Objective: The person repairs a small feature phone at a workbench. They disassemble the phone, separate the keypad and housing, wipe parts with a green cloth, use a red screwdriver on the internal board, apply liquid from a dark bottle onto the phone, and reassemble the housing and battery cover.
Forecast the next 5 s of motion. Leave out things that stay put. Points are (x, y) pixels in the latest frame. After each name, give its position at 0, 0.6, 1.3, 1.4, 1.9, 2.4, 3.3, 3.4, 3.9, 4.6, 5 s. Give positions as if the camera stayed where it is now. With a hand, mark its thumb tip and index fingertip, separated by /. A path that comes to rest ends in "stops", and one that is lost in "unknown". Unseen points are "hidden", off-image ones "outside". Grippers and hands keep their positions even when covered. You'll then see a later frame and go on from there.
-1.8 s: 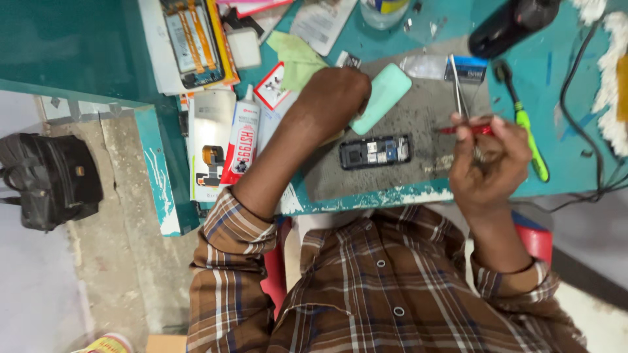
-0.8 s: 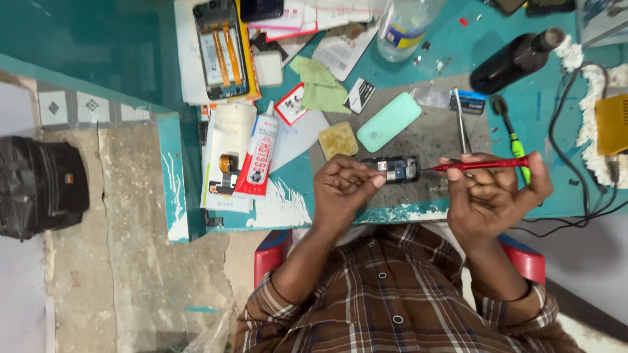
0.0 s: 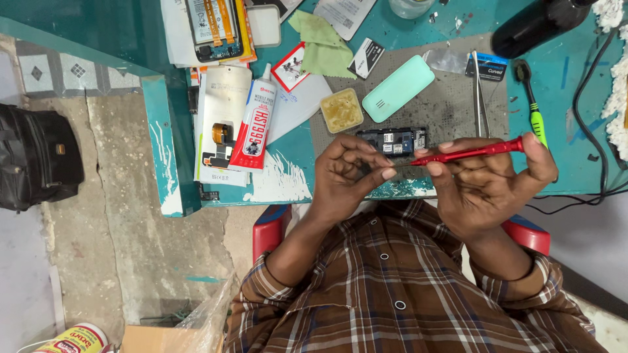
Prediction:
red screwdriver: (467, 153) (438, 161) (404, 158) (404, 158) (401, 155) (395, 156) (381, 146) (381, 154) (375, 152) (373, 162) (378, 160)
left hand: (387, 171)/(370, 150) (387, 168)/(370, 150) (389, 169)/(384, 142) (388, 168)/(384, 142) (383, 164)/(383, 135) (379, 165)/(375, 126) (379, 163)/(365, 123) (378, 164)/(364, 124) (374, 165)/(360, 124) (369, 169)/(354, 125) (370, 167)/(353, 127)
right hand: (436, 160)/(520, 139) (414, 168)/(476, 141) (398, 165)/(414, 149) (398, 164)/(414, 148) (396, 164)/(413, 147) (389, 165)/(404, 148) (385, 166)/(392, 144) (382, 167)/(393, 144) (385, 173)/(385, 155) (377, 173)/(370, 162) (374, 176)/(366, 157)

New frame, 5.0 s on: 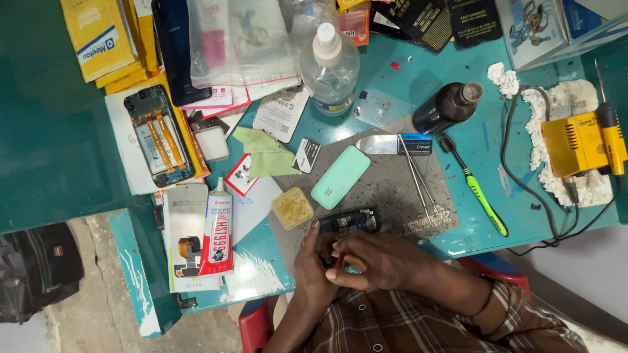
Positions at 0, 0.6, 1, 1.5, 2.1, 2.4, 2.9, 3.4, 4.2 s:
small feature phone: (347, 222) (347, 222) (347, 222) (347, 222) (347, 222) (345, 229) (342, 235) (342, 240) (343, 245)
red screwdriver: (339, 262) (344, 261) (344, 258) (346, 258) (346, 263) (341, 271) (340, 268) (370, 204) (356, 225)
left hand: (342, 253)/(315, 224) (343, 254)/(317, 222) (343, 250)/(318, 224) (345, 251)/(318, 223) (346, 253)/(319, 224) (343, 253)/(314, 229) (341, 255)/(305, 229) (343, 260)/(305, 234) (342, 264)/(313, 240)
right hand: (342, 273)/(325, 268) (348, 266)/(334, 274) (350, 263)/(335, 266) (353, 267)/(343, 268) (351, 271)/(344, 256) (352, 266)/(344, 274) (356, 263)/(349, 260) (392, 199)/(404, 178) (310, 180)/(308, 163)

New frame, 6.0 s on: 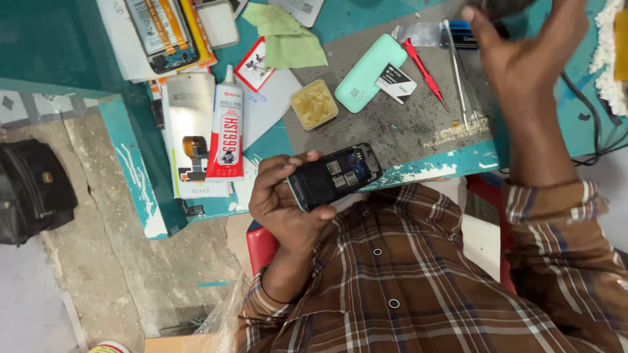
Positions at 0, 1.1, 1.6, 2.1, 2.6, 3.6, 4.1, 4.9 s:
small feature phone: (335, 176) (351, 187) (352, 188) (335, 173) (331, 170) (329, 167) (328, 167) (337, 176)
dark glue cleaner bottle: (502, 8) (460, 86) (459, 89) hidden hidden hidden hidden hidden
small scalpel blade: (551, 81) (551, 81) (551, 81) (551, 81) (551, 81) (551, 81) (473, 111) (347, 159)
left hand: (332, 215)/(293, 167) (374, 242)/(318, 189) (378, 242)/(322, 188) (362, 208)/(316, 172) (364, 182)/(320, 154) (363, 182)/(320, 155) (360, 180)/(318, 149) (366, 199)/(331, 168)
right hand: (480, 33)/outside (416, 126)/(407, 126) (415, 136)/(406, 134) unknown

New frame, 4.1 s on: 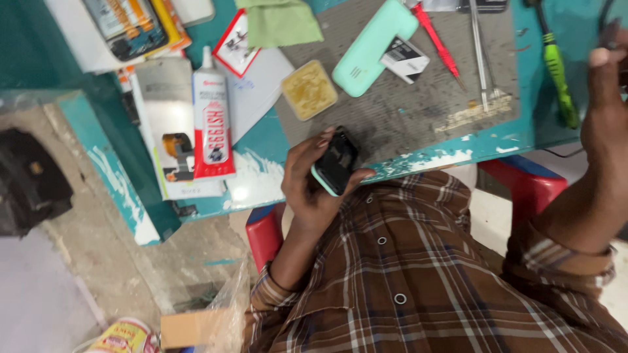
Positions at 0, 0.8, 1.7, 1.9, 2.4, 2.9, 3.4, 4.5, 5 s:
small feature phone: (336, 162) (345, 172) (346, 171) (345, 171) (345, 171) (345, 172) (345, 172) (347, 173) (331, 170)
small scalpel blade: (496, 84) (353, 143) (349, 143) (351, 140) (348, 144) (347, 141) (347, 144) (346, 142) (417, 103)
left hand: (371, 174)/(324, 144) (378, 194)/(339, 165) (378, 192)/(342, 165) (376, 191)/(340, 164) (377, 192)/(341, 165) (377, 194)/(342, 166) (377, 191)/(340, 164) (377, 191)/(344, 167) (362, 194)/(312, 152)
right hand: (569, 73)/(587, 58) (363, 159)/(356, 146) (362, 164)/(352, 146) (360, 154)/(354, 140) (361, 160)/(352, 145) (358, 159)/(349, 143) (358, 160)/(351, 146) (358, 161)/(351, 146) (440, 93)/(443, 93)

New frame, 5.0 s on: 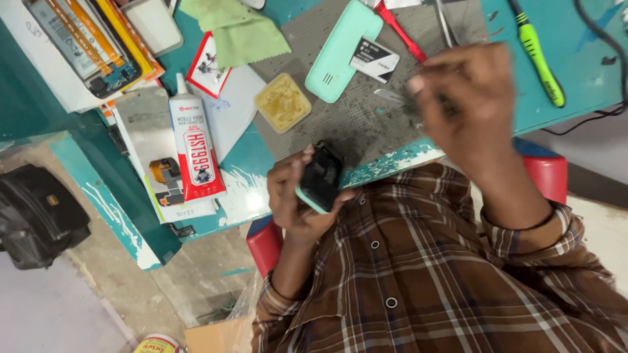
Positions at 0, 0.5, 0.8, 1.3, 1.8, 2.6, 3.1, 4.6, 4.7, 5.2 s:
small feature phone: (320, 176) (314, 209) (327, 218) (327, 198) (325, 155) (326, 154) (353, 154) (402, 120) (416, 111) (425, 111)
mint green back cover: (342, 51) (342, 51) (342, 51) (342, 51) (342, 51) (342, 51) (342, 51) (342, 51) (342, 51) (367, 45)
black and white phone battery: (374, 60) (374, 60) (374, 60) (374, 60) (374, 60) (412, 65) (361, 173) hidden hidden hidden
green and black toothbrush: (529, 41) (570, 40) (394, 172) (452, 148) (540, 43) stops
left hand: (354, 197)/(298, 160) (334, 258)/(283, 187) (373, 249)/(305, 216) (365, 231)/(303, 184) (281, 155)/(326, 123) (283, 155)/(328, 121) (304, 160)/(359, 130) (347, 123)/(334, 102) (348, 99)/(327, 72) (344, 82)/(341, 64)
right hand: (423, 84)/(426, 84) (544, 82)/(543, 67) (393, 170)/(388, 159) (461, 162)/(450, 137) (435, 66)/(442, 47) (427, 67)/(419, 45) (368, 188)/(365, 159) (412, 140)/(415, 107) (422, 132)/(430, 100) (430, 131)/(438, 99)

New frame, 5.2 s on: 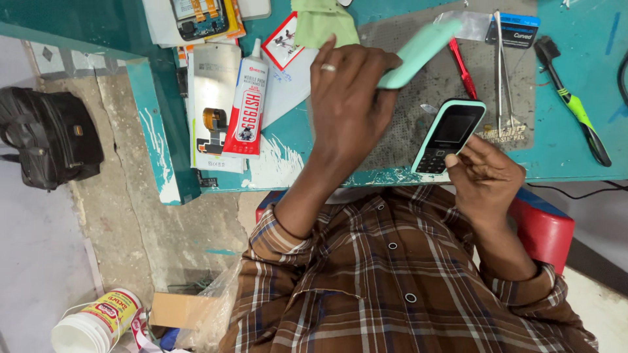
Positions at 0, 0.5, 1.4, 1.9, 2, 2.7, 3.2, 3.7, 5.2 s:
small feature phone: (448, 137) (420, 167) (376, 174) (372, 175) (373, 175) (369, 172) (369, 171) (369, 171) (377, 168)
mint green back cover: (419, 53) (363, 165) (363, 155) (362, 158) (361, 158) (359, 156) (360, 155) (360, 155) (353, 144)
left hand: (387, 84)/(390, 67) (339, 135)/(364, 124) (403, 164)/(398, 152) (403, 165)/(391, 164) (403, 166)/(389, 164) (404, 161)/(388, 161) (404, 160)/(388, 159) (403, 159)/(388, 159) (378, 145)/(389, 138)
right hand: (448, 157)/(464, 129) (431, 189)/(436, 158) (401, 191)/(406, 172) (401, 197)/(407, 181) (402, 196)/(410, 181) (400, 194)/(405, 181) (401, 194)/(405, 180) (400, 194)/(402, 177) (402, 182)/(408, 162)

